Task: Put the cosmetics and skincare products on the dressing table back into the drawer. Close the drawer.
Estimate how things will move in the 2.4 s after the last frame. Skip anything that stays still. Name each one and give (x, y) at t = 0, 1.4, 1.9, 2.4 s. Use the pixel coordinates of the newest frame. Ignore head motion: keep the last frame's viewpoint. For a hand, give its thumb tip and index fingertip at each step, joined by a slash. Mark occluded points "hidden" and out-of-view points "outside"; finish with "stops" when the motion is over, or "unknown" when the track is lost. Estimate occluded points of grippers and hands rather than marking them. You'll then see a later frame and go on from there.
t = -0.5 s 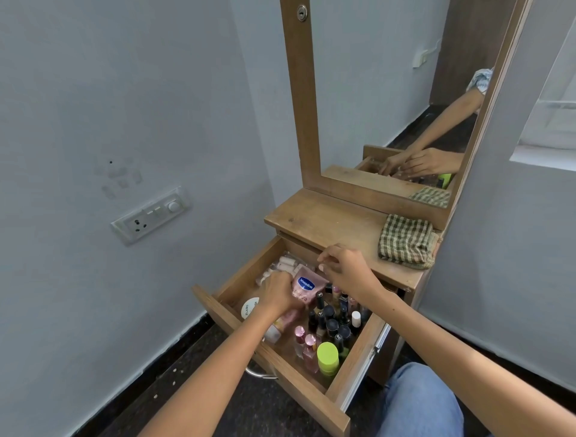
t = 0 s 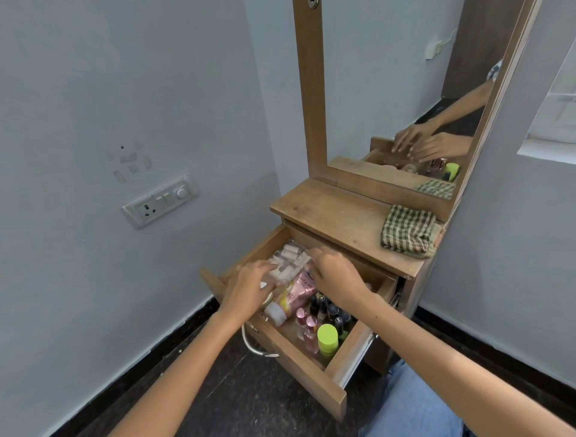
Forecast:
wooden drawer with metal handle: (273, 341) (319, 279) (334, 262) (332, 258)
left hand: (275, 285)/(276, 265) (298, 287)/(302, 255) (314, 273)/(326, 242) (307, 264)/(311, 230)
right hand: (308, 267)/(304, 252) (320, 317)/(326, 278) (341, 295)/(345, 257) (327, 298)/(340, 258)

